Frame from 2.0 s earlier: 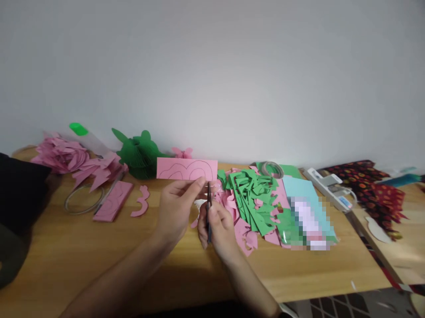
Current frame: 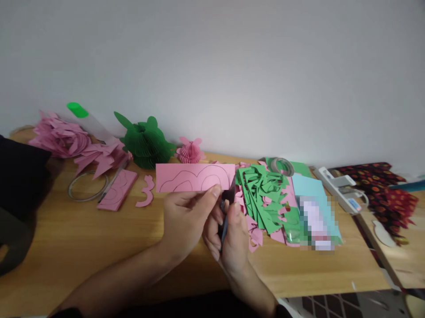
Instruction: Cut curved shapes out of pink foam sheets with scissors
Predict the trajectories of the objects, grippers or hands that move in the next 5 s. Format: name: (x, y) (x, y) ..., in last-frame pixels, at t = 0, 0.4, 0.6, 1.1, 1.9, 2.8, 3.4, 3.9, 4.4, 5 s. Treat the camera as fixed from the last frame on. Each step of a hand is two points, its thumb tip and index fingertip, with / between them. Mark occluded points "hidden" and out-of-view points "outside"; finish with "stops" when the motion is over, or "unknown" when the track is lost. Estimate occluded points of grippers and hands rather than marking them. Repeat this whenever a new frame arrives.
pink sheet with drawn curves: (195, 178) (196, 177) (196, 177) (195, 175) (195, 175) (201, 182) (200, 185) (200, 182) (205, 174) (207, 182)
dark scissors: (226, 208) (226, 207) (226, 207) (227, 205) (229, 208) (233, 212) (236, 216) (233, 211) (234, 203) (236, 209)
left hand: (224, 187)/(222, 213) (223, 188)/(223, 212) (223, 188)/(223, 211) (216, 190)/(220, 194) (217, 189)/(220, 196) (225, 190)/(223, 203) (227, 196)/(222, 204) (223, 192)/(218, 204) (230, 180)/(227, 187) (228, 190)/(221, 204)
right hand: (232, 201)/(216, 226) (233, 201)/(217, 226) (233, 200)/(217, 226) (234, 202)/(220, 229) (234, 205)/(223, 232) (239, 210)/(227, 238) (241, 213)/(228, 241) (238, 209)/(227, 236) (240, 196)/(228, 219) (244, 206)/(231, 228)

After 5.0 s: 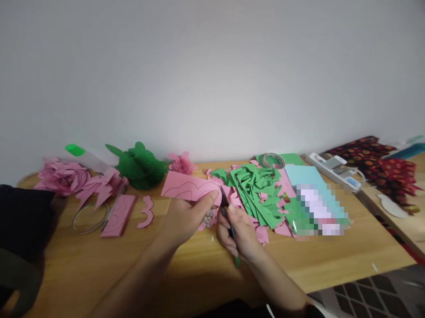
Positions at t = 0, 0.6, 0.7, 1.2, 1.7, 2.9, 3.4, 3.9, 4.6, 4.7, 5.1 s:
pink sheet with drawn curves: (193, 188) (193, 189) (193, 189) (192, 188) (195, 181) (198, 183) (195, 182) (187, 190) (176, 201) stops
dark scissors: (226, 208) (227, 209) (228, 210) (227, 210) (227, 210) (228, 209) (220, 201) (205, 212) stops
left hand: (214, 191)/(209, 206) (215, 193)/(211, 209) (216, 193)/(209, 208) (214, 195)/(206, 206) (216, 193)/(213, 203) (219, 195)/(215, 204) (213, 190)/(208, 197) unknown
right hand: (230, 203)/(225, 228) (232, 207)/(229, 233) (232, 207)/(229, 233) (231, 209)/(228, 234) (232, 207)/(228, 232) (232, 204)/(229, 229) (222, 193)/(218, 217) (205, 206)/(206, 228) (204, 208)/(208, 230) stops

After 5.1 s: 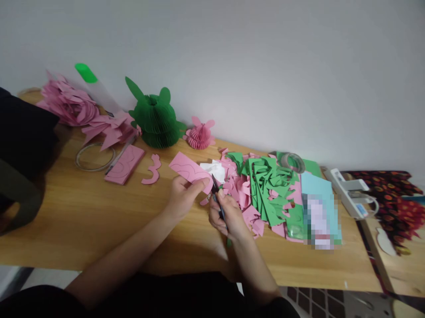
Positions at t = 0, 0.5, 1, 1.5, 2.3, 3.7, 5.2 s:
pink sheet with drawn curves: (191, 170) (192, 167) (197, 166) (197, 166) (199, 166) (224, 175) (228, 179)
dark scissors: (217, 192) (216, 191) (217, 190) (217, 191) (219, 191) (245, 211) (245, 214)
left hand: (207, 178)/(206, 182) (206, 176)/(203, 179) (210, 179)/(209, 177) (210, 178)/(209, 177) (214, 178)/(206, 176) (236, 194)/(231, 195) (237, 202)/(235, 200)
right hand: (221, 188)/(216, 210) (220, 188)/(216, 209) (220, 186)/(216, 206) (220, 186)/(215, 206) (225, 184)/(217, 205) (252, 206)/(237, 225) (252, 208)/(239, 231)

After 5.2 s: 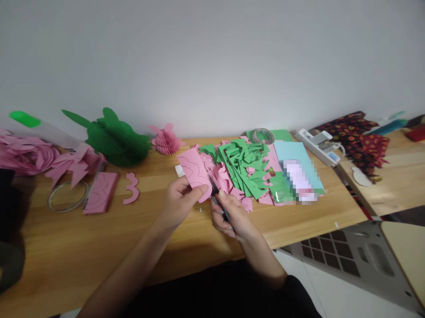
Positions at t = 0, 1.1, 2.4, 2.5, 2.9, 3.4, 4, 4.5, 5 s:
pink sheet with drawn curves: (195, 171) (200, 173) (207, 173) (208, 174) stops
dark scissors: (218, 196) (219, 199) (224, 199) (224, 199) (226, 200) (225, 200) stops
left hand: (209, 189)/(206, 188) (209, 183)/(209, 186) (214, 187)/(214, 189) (215, 187)/(215, 189) (215, 189)/(213, 195) stops
right hand: (220, 189)/(218, 213) (223, 192)/(223, 215) (227, 193)/(226, 216) (228, 193)/(227, 216) (229, 196)/(230, 218) (228, 196)/(230, 218) stops

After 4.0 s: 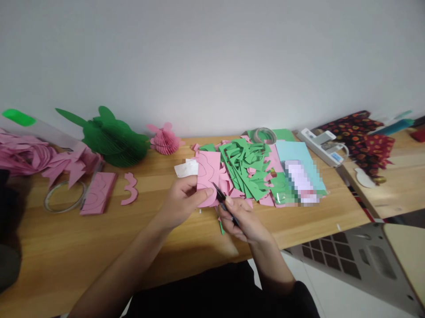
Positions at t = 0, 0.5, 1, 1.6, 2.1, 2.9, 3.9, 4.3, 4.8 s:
pink sheet with drawn curves: (209, 177) (208, 177) (209, 178) (211, 180) (212, 183) (211, 185) (199, 172) (213, 183) (213, 184)
dark scissors: (223, 201) (222, 200) (222, 201) (223, 201) (223, 203) (223, 204) (223, 197) (232, 213) (225, 205)
left hand: (213, 191)/(211, 196) (214, 190)/(212, 194) (212, 188)/(210, 196) (212, 189)/(208, 199) (214, 192)/(208, 204) (213, 184)/(189, 197) (202, 172)/(195, 175) (214, 183)/(210, 186) (217, 183)/(211, 185)
right hand: (227, 196)/(229, 220) (226, 196)/(228, 219) (225, 198)/(230, 221) (226, 197)/(231, 220) (227, 199)/(233, 222) (225, 201)/(236, 224) (226, 192)/(225, 214) (223, 192)/(223, 214) (223, 191)/(221, 211)

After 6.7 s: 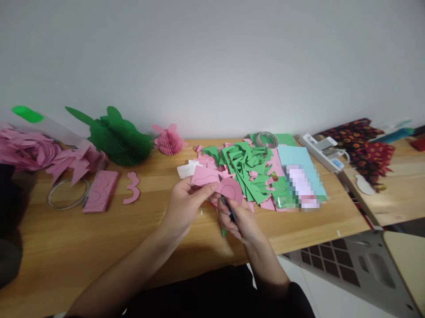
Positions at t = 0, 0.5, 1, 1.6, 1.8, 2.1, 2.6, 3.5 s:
pink sheet with drawn curves: (216, 185) (218, 185) (217, 186) (218, 187) (217, 188) (217, 188) (217, 193) (217, 193)
dark scissors: (227, 205) (230, 207) (231, 210) (233, 214) (234, 215) (234, 215) hidden hidden

